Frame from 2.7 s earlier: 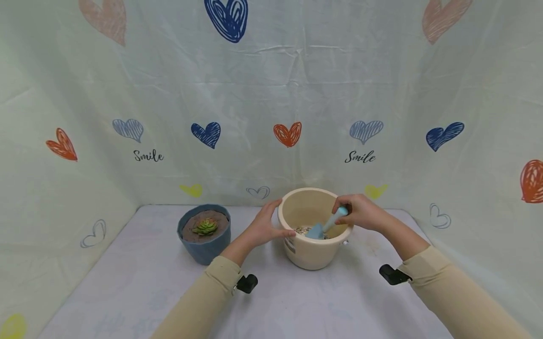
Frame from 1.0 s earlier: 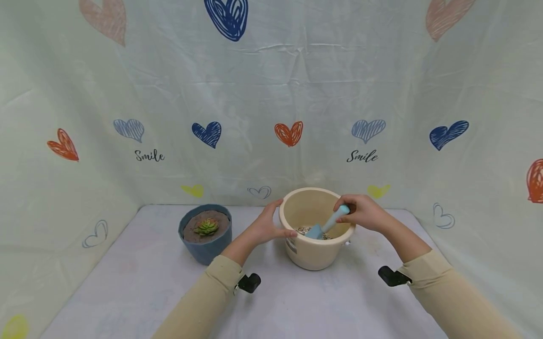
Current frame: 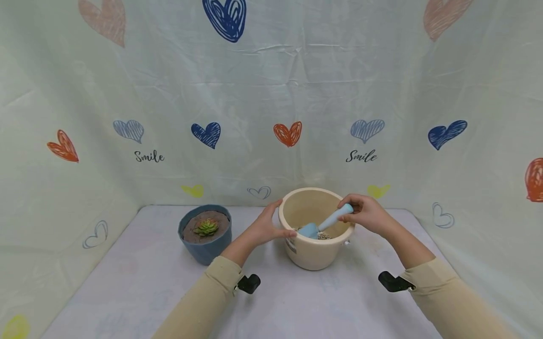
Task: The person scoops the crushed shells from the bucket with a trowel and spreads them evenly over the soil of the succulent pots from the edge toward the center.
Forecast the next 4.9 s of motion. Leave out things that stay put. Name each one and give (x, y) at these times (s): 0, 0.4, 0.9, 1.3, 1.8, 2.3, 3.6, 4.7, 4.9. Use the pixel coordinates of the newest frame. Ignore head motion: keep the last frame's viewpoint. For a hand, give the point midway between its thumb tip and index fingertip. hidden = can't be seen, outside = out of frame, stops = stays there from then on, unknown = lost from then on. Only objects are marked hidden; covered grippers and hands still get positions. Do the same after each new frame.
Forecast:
light blue trowel: (326, 221) (327, 219) (328, 218) (329, 215) (324, 201) (288, 201) (216, 211) (209, 210) (207, 210)
left hand: (286, 217) (286, 216) (285, 219) (281, 220) (263, 208) (233, 208) (186, 227) stops
right hand: (338, 216) (341, 212) (345, 211) (352, 208) (349, 197) (311, 194) (230, 200) (217, 196) (215, 197)

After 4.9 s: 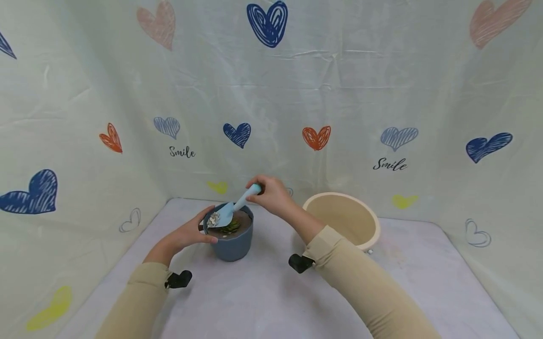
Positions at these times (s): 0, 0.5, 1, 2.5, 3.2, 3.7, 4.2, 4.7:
light blue trowel: (235, 206) (233, 208) (233, 207) (234, 209) (265, 201) (320, 203) (361, 207) (362, 228)
left hand: (211, 223) (211, 225) (210, 226) (209, 230) (224, 217) (269, 223) (298, 227) (310, 220)
right hand: (243, 194) (240, 195) (239, 195) (240, 198) (278, 193) (338, 198) (383, 204) (375, 223)

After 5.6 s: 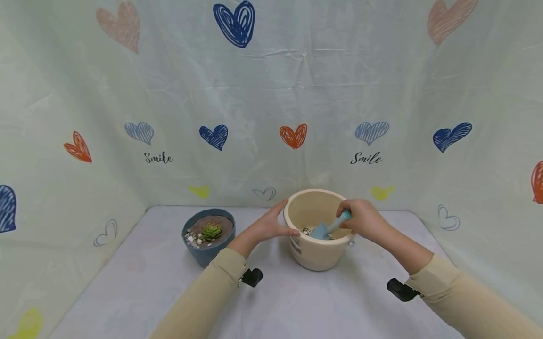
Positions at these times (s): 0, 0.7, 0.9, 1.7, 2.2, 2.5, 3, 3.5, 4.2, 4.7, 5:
light blue trowel: (331, 227) (331, 227) (330, 227) (327, 226) (328, 225) (329, 223) (330, 222) (332, 221) (337, 214) (327, 203) (307, 202)
right hand: (338, 224) (338, 225) (338, 224) (334, 223) (338, 220) (340, 219) (346, 217) (351, 215) (360, 209) (350, 198) (332, 196)

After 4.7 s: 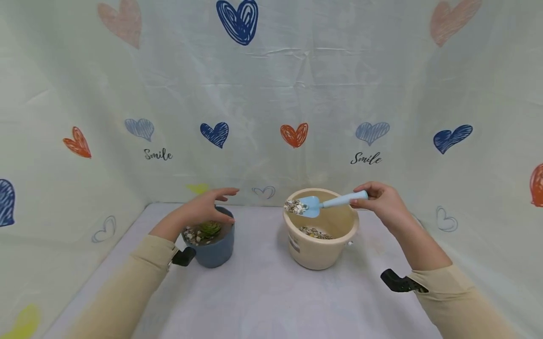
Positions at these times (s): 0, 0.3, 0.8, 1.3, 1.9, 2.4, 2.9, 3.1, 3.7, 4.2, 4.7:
light blue trowel: (327, 202) (307, 201) (278, 206) (260, 211) (242, 214) (237, 215) stops
blue pot with succulent: (210, 237) (210, 237) (210, 237) (208, 237) (212, 239) (221, 238) (224, 240) (225, 241) (227, 242) stops
left hand: (234, 206) (213, 206) (195, 220) (194, 226) (196, 229) (205, 231) (204, 234) (205, 235) (206, 238) stops
right hand: (350, 198) (332, 196) (301, 198) (282, 201) (262, 202) (254, 203) (250, 204) (249, 204) stops

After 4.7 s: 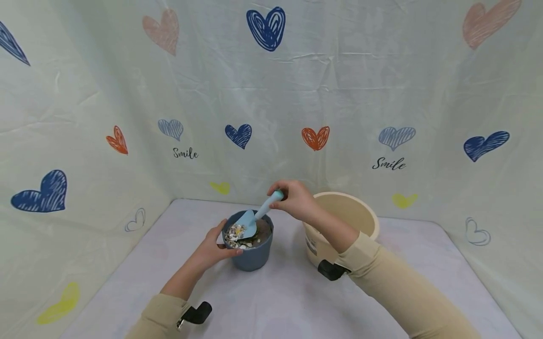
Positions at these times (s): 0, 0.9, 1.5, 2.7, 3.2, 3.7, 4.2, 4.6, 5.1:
light blue trowel: (257, 216) (255, 219) (261, 227) (356, 224) (351, 229) (347, 230) stops
left hand: (230, 236) (229, 238) (229, 237) (308, 223) (311, 220) stops
right hand: (265, 202) (258, 212) (268, 227) (367, 216) (358, 224) (353, 230) (354, 225) (351, 225) (354, 220)

